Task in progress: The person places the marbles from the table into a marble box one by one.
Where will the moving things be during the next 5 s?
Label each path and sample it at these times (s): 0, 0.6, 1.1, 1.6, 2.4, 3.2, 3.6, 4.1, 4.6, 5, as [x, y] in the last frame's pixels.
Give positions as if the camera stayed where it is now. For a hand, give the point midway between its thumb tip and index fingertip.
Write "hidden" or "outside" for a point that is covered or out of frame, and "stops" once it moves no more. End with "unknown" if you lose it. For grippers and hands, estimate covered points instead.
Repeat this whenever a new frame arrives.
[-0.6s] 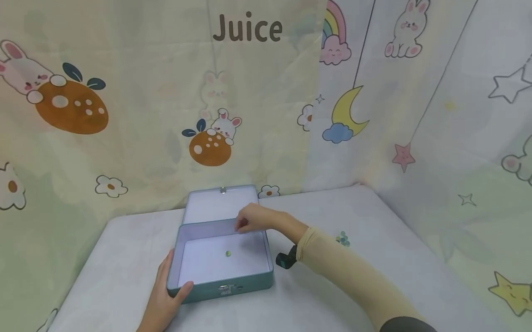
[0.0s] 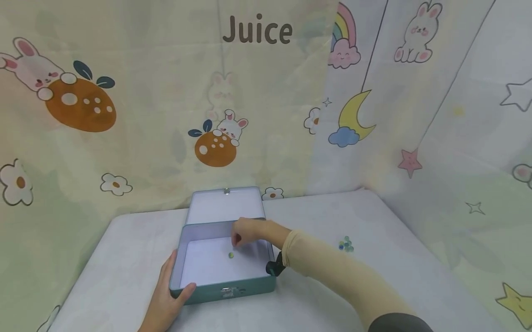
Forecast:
green glass marble: hidden hidden hidden hidden hidden hidden [346, 236] [344, 232] [339, 228] [327, 225]
right hand: [237, 249] [238, 252] [235, 248] [252, 233] [347, 225] [347, 236] [348, 236] [346, 234] [342, 231] [328, 227]

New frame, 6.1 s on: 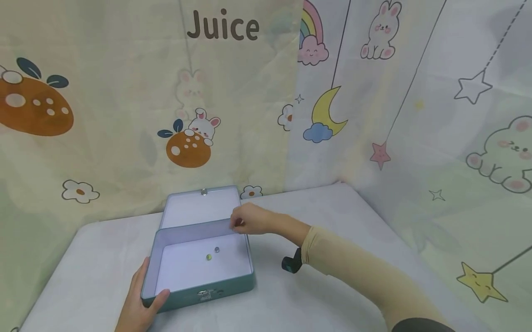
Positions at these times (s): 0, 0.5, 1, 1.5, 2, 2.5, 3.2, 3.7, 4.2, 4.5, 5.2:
green glass marble: [232, 228] [213, 244] [207, 252] [206, 254] [208, 254] [206, 254] [206, 268] [206, 268] hidden hidden hidden
yellow-green glass marble: [209, 256] [209, 256] [209, 256] [198, 258] [183, 273] [183, 273] hidden hidden hidden hidden hidden
right hand: [234, 232] [216, 247] [212, 253] [211, 256] [213, 258] [210, 257] [225, 236] [293, 226] [328, 237] [330, 241] [332, 245]

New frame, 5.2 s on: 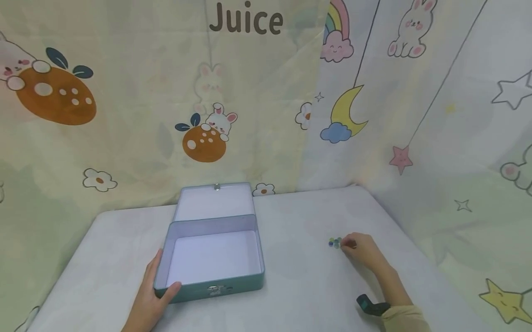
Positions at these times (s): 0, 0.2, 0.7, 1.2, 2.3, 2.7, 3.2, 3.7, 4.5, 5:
green glass marble: [343, 246] [342, 247] [340, 256] [321, 257] [292, 228] [280, 224] [258, 220] [230, 231] [218, 239] [220, 244]
right hand: [346, 249] [346, 251] [343, 260] [326, 261] [295, 232] [283, 228] [260, 225] [231, 235] [221, 242] [223, 247]

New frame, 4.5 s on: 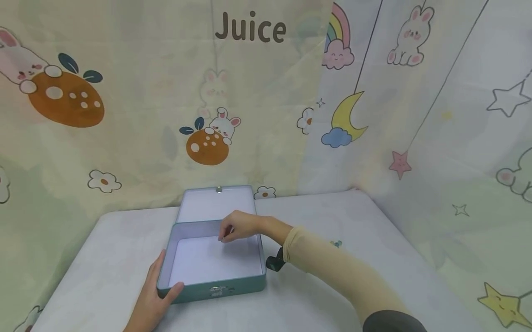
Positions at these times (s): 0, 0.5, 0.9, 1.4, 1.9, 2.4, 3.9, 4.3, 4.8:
green glass marble: [220, 240] [222, 245] [222, 248] [222, 253] [222, 252] [227, 257] hidden hidden hidden
right hand: [223, 243] [225, 248] [226, 251] [224, 255] [223, 254] [242, 229] [343, 243] stops

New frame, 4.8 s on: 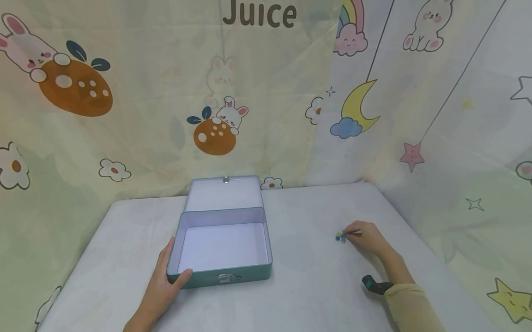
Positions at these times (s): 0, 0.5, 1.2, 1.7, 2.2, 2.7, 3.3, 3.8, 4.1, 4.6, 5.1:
green glass marble: [344, 232] [347, 229] [339, 224] [331, 222] [319, 217] [307, 212] [298, 210] [292, 206] [287, 206] [280, 206] [272, 207]
right hand: [349, 237] [352, 233] [343, 228] [335, 227] [322, 220] [309, 216] [299, 212] [293, 208] [289, 209] [281, 209] [272, 209]

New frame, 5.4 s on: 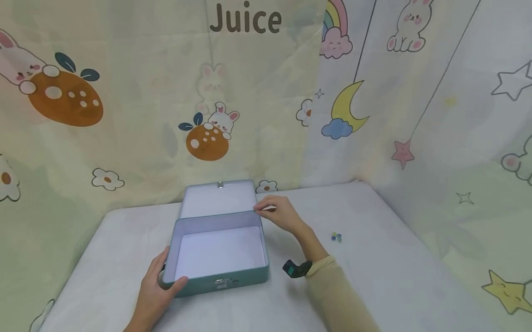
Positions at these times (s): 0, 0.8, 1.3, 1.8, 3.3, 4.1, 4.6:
green glass marble: [255, 209] [221, 231] [217, 232] [212, 248] [209, 261] hidden hidden
right hand: [258, 213] [224, 233] [219, 234] [215, 249] [247, 229] [321, 226] [345, 233]

